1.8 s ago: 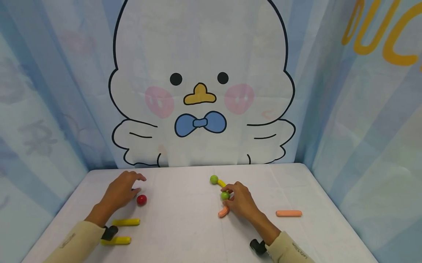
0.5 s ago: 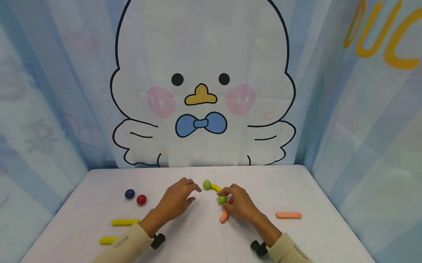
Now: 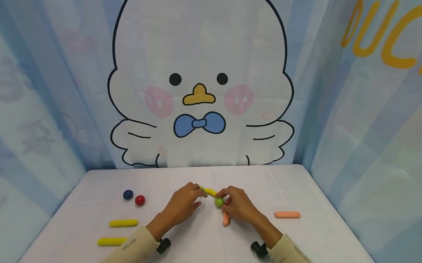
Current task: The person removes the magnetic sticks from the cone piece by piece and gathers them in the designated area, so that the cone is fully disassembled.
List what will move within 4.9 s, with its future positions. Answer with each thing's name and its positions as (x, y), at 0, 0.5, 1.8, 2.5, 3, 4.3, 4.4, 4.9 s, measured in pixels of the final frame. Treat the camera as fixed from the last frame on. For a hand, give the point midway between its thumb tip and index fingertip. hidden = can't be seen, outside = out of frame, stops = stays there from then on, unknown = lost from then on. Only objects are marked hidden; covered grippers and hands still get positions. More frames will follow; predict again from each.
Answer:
green magnetic ball: (220, 202) (216, 206) (216, 207) (214, 208) (214, 207) (208, 209) stops
curved yellow magnetic stick: (212, 192) (208, 198) (209, 200) (208, 200) (208, 201) hidden hidden hidden
curved orange magnetic stick: (226, 217) (227, 218) (227, 217) (227, 218) (234, 215) (242, 216) stops
left hand: (205, 200) (206, 202) (214, 204) (213, 205) (215, 206) (214, 208) (214, 207) (211, 208)
right hand: (220, 202) (218, 204) (222, 209) (221, 212) (226, 207) (236, 208) stops

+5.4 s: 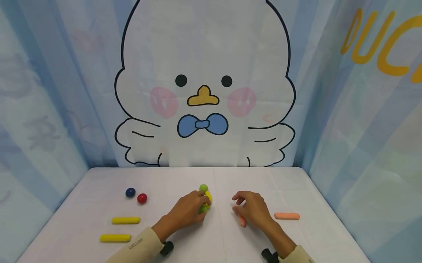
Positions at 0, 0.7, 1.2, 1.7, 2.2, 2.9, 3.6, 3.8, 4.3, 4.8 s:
green magnetic ball: (204, 208) (201, 209) (203, 212) (203, 215) (198, 217) (175, 215) (139, 208) (133, 206) (124, 208) (123, 208)
green magnetic ball: (204, 188) (205, 189) (207, 192) (210, 196) stops
curved yellow magnetic stick: (209, 197) (209, 200) (211, 202) (212, 206) stops
left hand: (209, 209) (207, 210) (208, 212) (209, 216) (204, 219) (182, 217) (148, 209) (141, 208) (132, 207) (130, 207)
right hand: (234, 204) (223, 199) (215, 196) (211, 198) stops

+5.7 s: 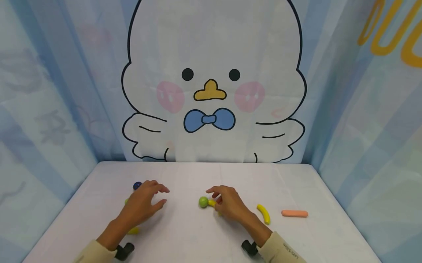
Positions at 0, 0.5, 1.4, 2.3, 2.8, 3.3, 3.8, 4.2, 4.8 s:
green magnetic ball: (203, 202) (203, 204) (203, 204) (203, 204) (203, 204) (204, 204) (203, 205) (193, 206) (166, 205)
curved yellow magnetic stick: (215, 205) (216, 206) (216, 206) (229, 204) (236, 208) (234, 214) stops
left hand: (170, 196) (199, 201) (208, 204) (208, 204) (209, 205) (210, 205) (208, 206) (198, 207) (172, 205)
right hand: (213, 198) (213, 202) (214, 206) (226, 203) (234, 206) (231, 212) stops

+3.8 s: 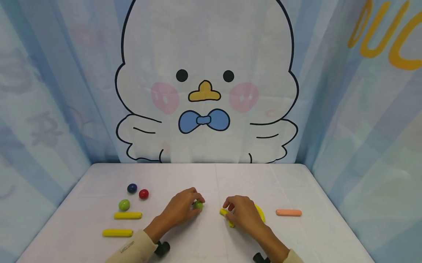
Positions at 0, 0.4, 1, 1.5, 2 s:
green magnetic ball: (198, 206) (188, 207) (161, 206) (144, 204) (141, 205)
left hand: (203, 206) (194, 208) (167, 206) (151, 205) (148, 205)

